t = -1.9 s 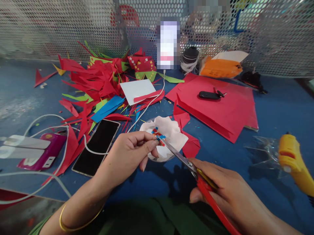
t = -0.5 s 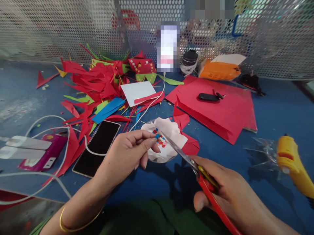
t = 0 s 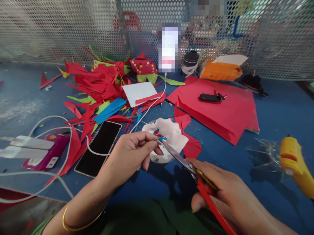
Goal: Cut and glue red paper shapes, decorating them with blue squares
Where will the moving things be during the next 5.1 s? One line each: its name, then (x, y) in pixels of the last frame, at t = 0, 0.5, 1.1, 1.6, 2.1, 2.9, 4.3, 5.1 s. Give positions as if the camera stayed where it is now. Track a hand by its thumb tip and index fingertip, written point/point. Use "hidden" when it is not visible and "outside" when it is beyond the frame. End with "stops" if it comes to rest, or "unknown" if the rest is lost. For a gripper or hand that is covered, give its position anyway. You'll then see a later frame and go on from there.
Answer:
right hand: (190, 192)/(182, 169) (191, 191)/(184, 181) (192, 189)/(192, 187) (191, 186)/(187, 180) (192, 186)/(195, 185) (190, 190)/(186, 181) (194, 186)/(191, 185) (187, 193)/(191, 178)

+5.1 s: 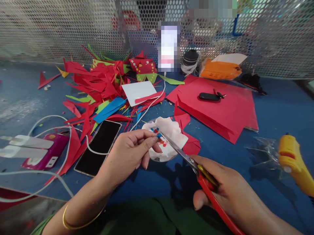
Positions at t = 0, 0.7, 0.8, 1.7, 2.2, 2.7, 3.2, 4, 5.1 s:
right hand: (187, 191)/(191, 176) (186, 190)/(182, 175) (186, 188)/(183, 175) (192, 184)/(189, 179) (192, 183)/(191, 183) (188, 189)/(185, 165) (186, 193)/(181, 171) (187, 188)/(184, 179) (191, 185)/(189, 184)

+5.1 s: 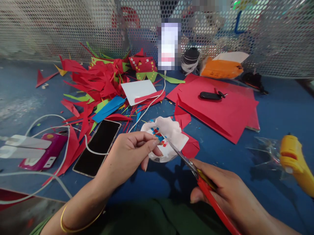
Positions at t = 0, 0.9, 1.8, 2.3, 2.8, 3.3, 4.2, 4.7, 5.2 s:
scissors with red and yellow handles: (199, 176) (197, 176) (199, 176) (198, 177) (215, 166) (224, 158) (215, 160) (209, 163) (205, 160)
small blue paper strip: (160, 138) (161, 138) (160, 139) (160, 139) (160, 138) (181, 161) (189, 171) (183, 174) (180, 172)
left hand: (157, 140)/(159, 151) (159, 139)/(163, 147) (159, 140)/(161, 148) (160, 140)/(160, 150) (158, 140)/(160, 143) (170, 163)/(176, 165) (130, 107)/(136, 106) unknown
right hand: (191, 186)/(190, 185) (187, 193)/(184, 178) (189, 187)/(189, 184) (190, 186)/(193, 189) (196, 178)/(195, 156) (197, 170)/(200, 142) (194, 164)/(194, 146) (190, 171)/(188, 148) (188, 170)/(186, 148)

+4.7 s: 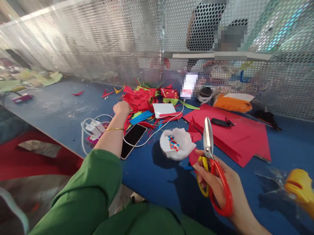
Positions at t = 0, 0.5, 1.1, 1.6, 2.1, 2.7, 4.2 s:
scissors with red and yellow handles: (210, 163) (208, 162) (207, 162) (213, 159) (222, 154) (206, 133) (212, 143)
small blue paper strip: (189, 168) (187, 168) (187, 168) (193, 167) (198, 157) (186, 132) (180, 127)
right hand: (194, 163)/(196, 153) (193, 163)/(194, 154) (191, 164)/(194, 154) (196, 162)/(199, 151) (204, 153)/(208, 145) (190, 132)/(194, 125) (202, 147)/(202, 136)

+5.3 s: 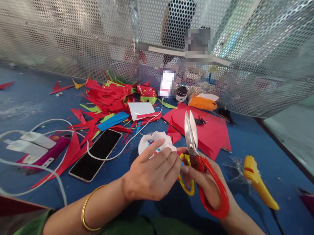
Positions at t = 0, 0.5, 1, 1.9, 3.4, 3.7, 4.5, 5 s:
scissors with red and yellow handles: (196, 159) (197, 157) (199, 161) (208, 154) (184, 175) (183, 176) (182, 178) (183, 179)
small blue paper strip: (182, 164) (184, 162) (179, 160) (182, 158) (159, 143) (160, 144) stops
left hand: (171, 168)/(183, 163) (174, 167)/(187, 165) (185, 162)/(178, 165) (182, 159)/(180, 159) (157, 142)/(159, 145) (157, 143)/(158, 147) (159, 144)/(159, 148) (161, 145)/(159, 150)
right hand: (181, 164)/(178, 151) (184, 164)/(181, 151) (179, 169)/(182, 147) (190, 159)/(191, 145) (182, 189)/(176, 167) (181, 191)/(173, 167) (177, 186)/(169, 170) (179, 185)/(170, 172)

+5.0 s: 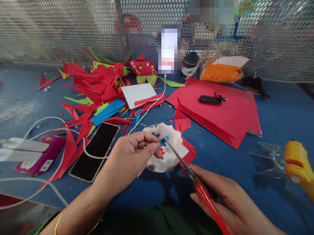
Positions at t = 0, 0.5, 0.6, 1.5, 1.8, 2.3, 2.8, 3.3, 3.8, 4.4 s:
right hand: (191, 191)/(178, 172) (191, 193)/(177, 172) (191, 193)/(177, 173) (188, 214)/(180, 172) (187, 199)/(177, 169) (188, 199)/(177, 174) (187, 198)/(179, 174) (187, 199)/(181, 183) (191, 204)/(184, 169) (187, 198)/(177, 171)

